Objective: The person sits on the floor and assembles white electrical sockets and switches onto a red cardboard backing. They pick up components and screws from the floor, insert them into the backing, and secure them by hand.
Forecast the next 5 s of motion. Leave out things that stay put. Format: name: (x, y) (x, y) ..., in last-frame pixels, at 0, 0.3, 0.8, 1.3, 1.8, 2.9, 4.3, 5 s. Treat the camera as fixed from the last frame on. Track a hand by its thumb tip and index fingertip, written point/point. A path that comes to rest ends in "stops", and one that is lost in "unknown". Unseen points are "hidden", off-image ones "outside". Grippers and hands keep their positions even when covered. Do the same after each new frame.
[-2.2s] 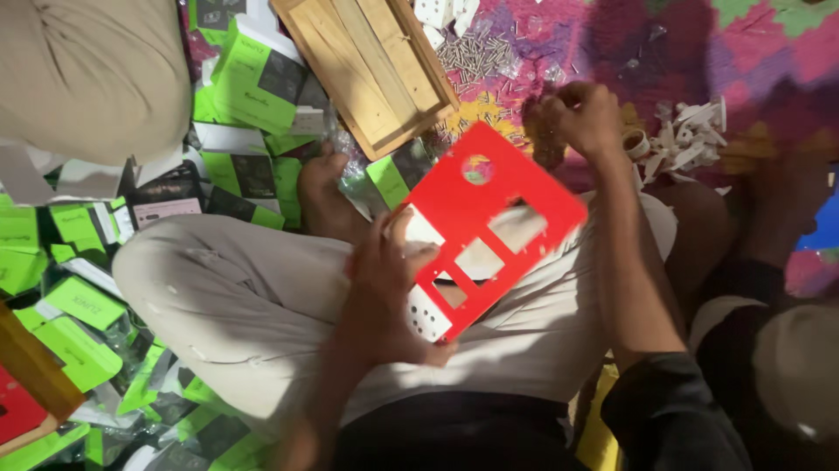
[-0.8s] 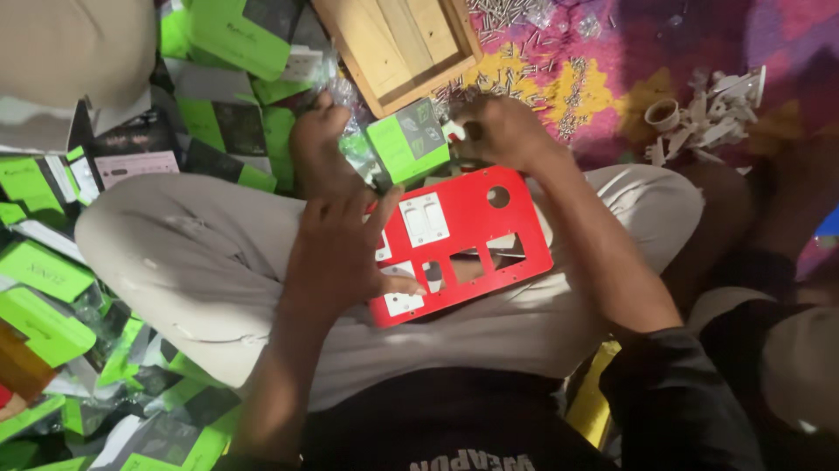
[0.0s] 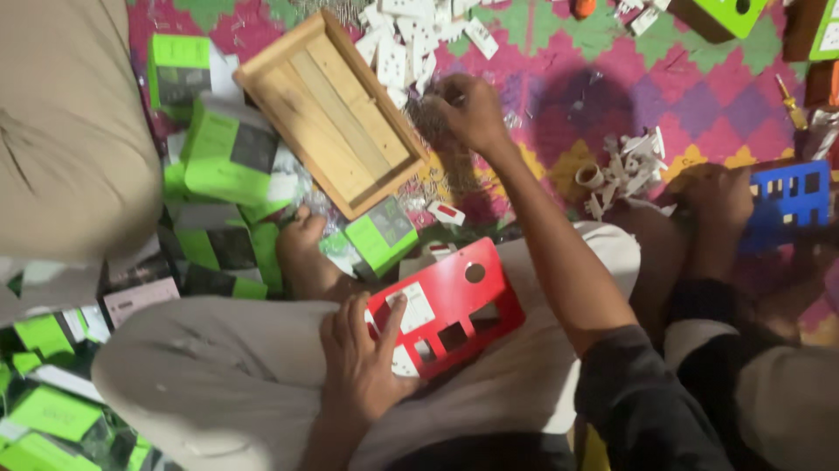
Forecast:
red switchboard panel: (439, 311) (443, 311) (447, 287) (437, 316) (423, 316) (416, 313) (419, 317) (414, 326)
white rectangular switch: hidden (434, 74) (456, 222) (428, 352) (423, 349) (416, 357) (419, 355) (417, 363)
left hand: (425, 379)/(397, 299) (432, 380)/(397, 295) (456, 284)/(439, 214) (401, 356)/(385, 307) (418, 385)/(413, 336) (422, 380)/(400, 338) (418, 379)/(400, 343) (420, 388)/(404, 338)
right hand: (425, 99)/(433, 93) (406, 98)/(436, 82) (451, 258)/(466, 205) (436, 365)/(412, 337) (438, 362)/(428, 331) (419, 169)/(411, 160) (429, 349)/(424, 344) (461, 258)/(459, 264)

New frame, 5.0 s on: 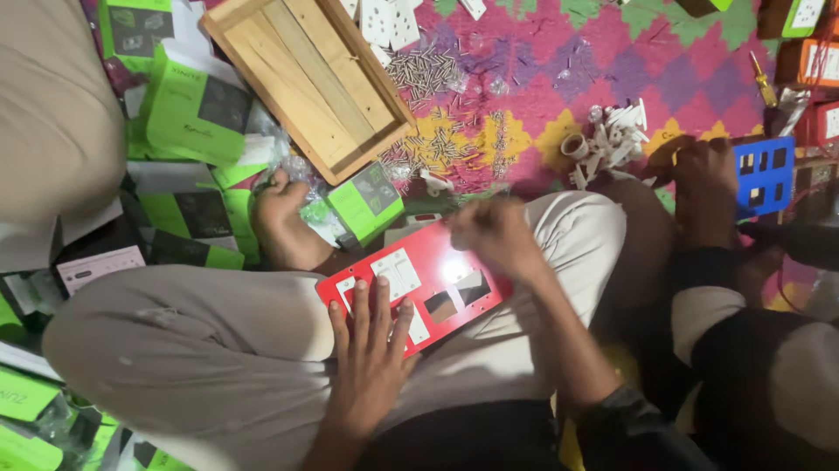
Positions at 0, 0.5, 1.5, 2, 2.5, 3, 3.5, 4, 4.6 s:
red switchboard panel: (413, 290) (414, 284) (339, 249) (376, 248) (380, 248) stops
white rectangular switch: (416, 327) (411, 323) (348, 294) (374, 289) (378, 290) stops
left hand: (418, 352)/(403, 302) (403, 340)/(396, 308) (354, 334)/(349, 302) (377, 322)/(380, 296) (379, 319)/(384, 296) (381, 325)/(390, 294) (379, 331)/(386, 299) stops
right hand: (459, 222)/(457, 228) (486, 145)/(496, 137) (410, 279)/(399, 268) (401, 289)/(393, 275) (401, 287)/(394, 275) (403, 287)/(395, 275) (394, 297)/(402, 286) (411, 298)/(410, 296) (417, 306)/(406, 280)

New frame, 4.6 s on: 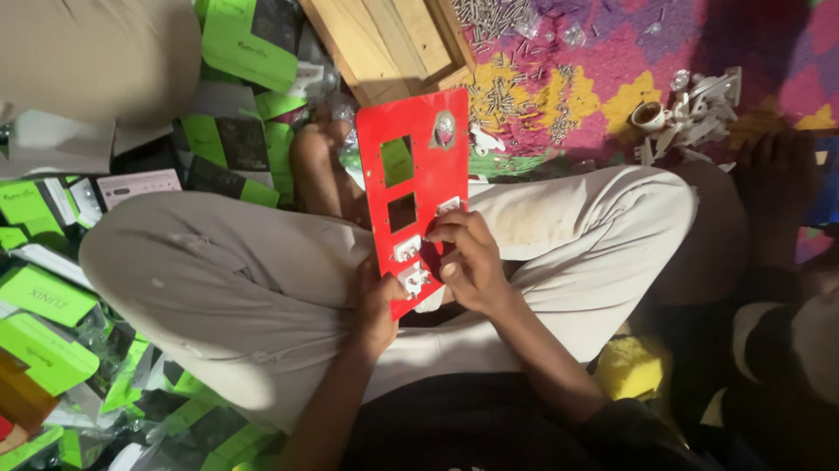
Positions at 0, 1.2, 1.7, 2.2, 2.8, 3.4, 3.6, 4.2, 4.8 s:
red switchboard panel: (416, 199) (333, 190) (520, 188) (500, 205) (475, 226) (475, 227) (474, 227) (481, 221) (439, 182)
white rectangular switch: (406, 249) (341, 244) hidden hidden (453, 259) (462, 259) (459, 259) (456, 256) (424, 222)
left hand: (400, 287)/(408, 257) (352, 272)/(346, 239) outside unknown
right hand: (446, 265)/(436, 237) (464, 144)/(473, 132) (498, 70)/(488, 56) (539, 97)/(542, 98) (474, 284)/(463, 274) (480, 287)/(470, 276) (476, 294)/(464, 278) (562, 130)/(568, 110) (553, 113)/(567, 105)

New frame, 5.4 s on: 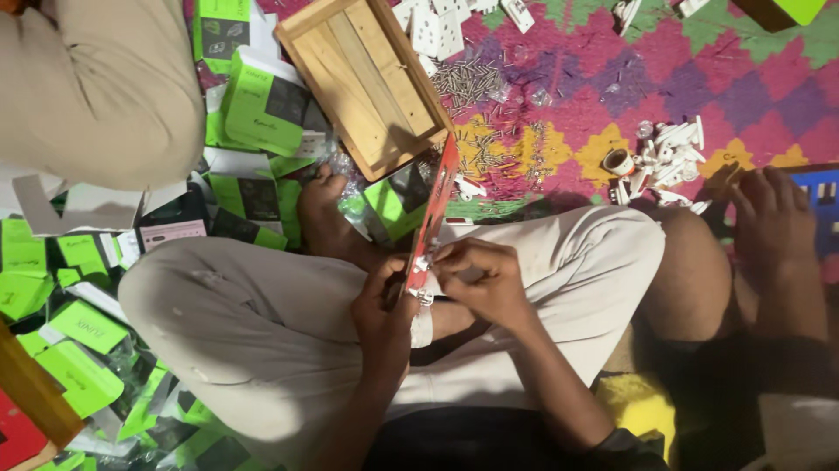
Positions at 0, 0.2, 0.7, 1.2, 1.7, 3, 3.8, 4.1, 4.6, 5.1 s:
right hand: (441, 274)/(447, 269) (430, 282)/(440, 272) (431, 276)/(435, 270) (426, 277)/(429, 269) (426, 276)/(430, 265) (427, 273)/(429, 261) (427, 271)/(429, 258) (428, 272)/(433, 261) stops

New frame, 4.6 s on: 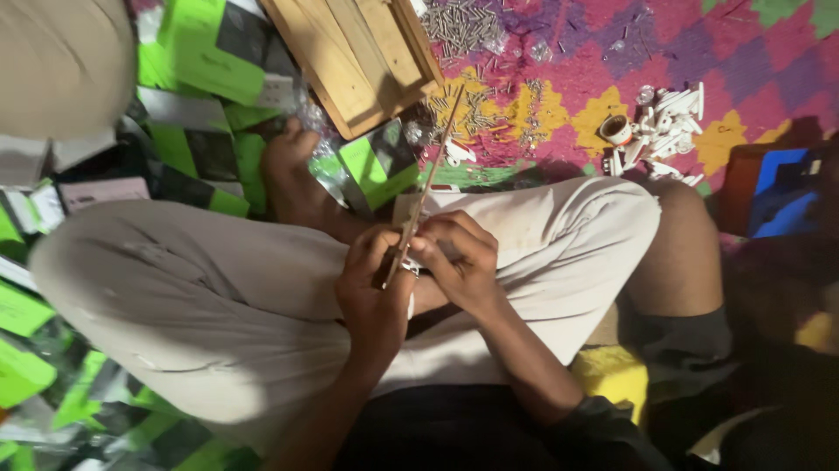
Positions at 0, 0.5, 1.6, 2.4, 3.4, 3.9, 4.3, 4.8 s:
red switchboard panel: (423, 187) (425, 185) hidden (396, 185) (426, 184) stops
right hand: (416, 240)/(423, 233) (413, 240)/(421, 232) (768, 146)/(810, 134) (401, 242)/(425, 217) (418, 229)/(425, 228) (410, 238)/(416, 228) stops

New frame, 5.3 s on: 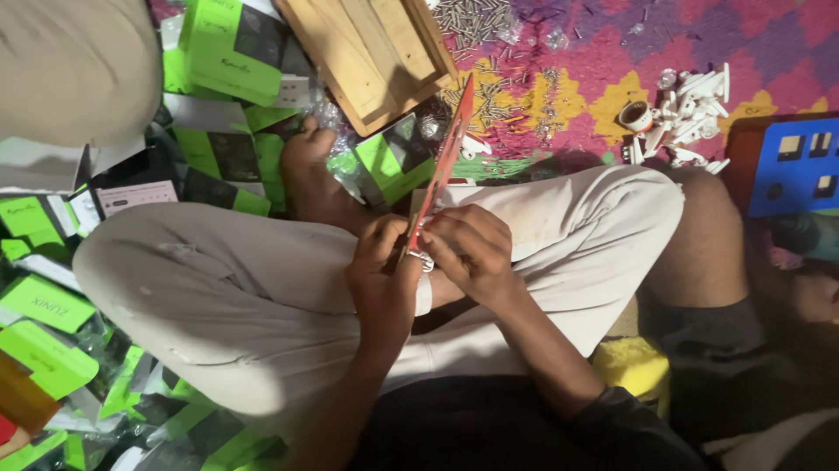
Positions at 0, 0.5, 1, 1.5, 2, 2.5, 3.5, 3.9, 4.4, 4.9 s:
right hand: (425, 236)/(431, 224) (430, 243)/(431, 235) (431, 239)/(436, 228) (425, 239)/(427, 225) (427, 241)/(426, 231) (547, 120)/(539, 110) (554, 90)/(558, 91) (470, 223)/(461, 212) (444, 228)/(445, 218) (443, 222)/(444, 219)

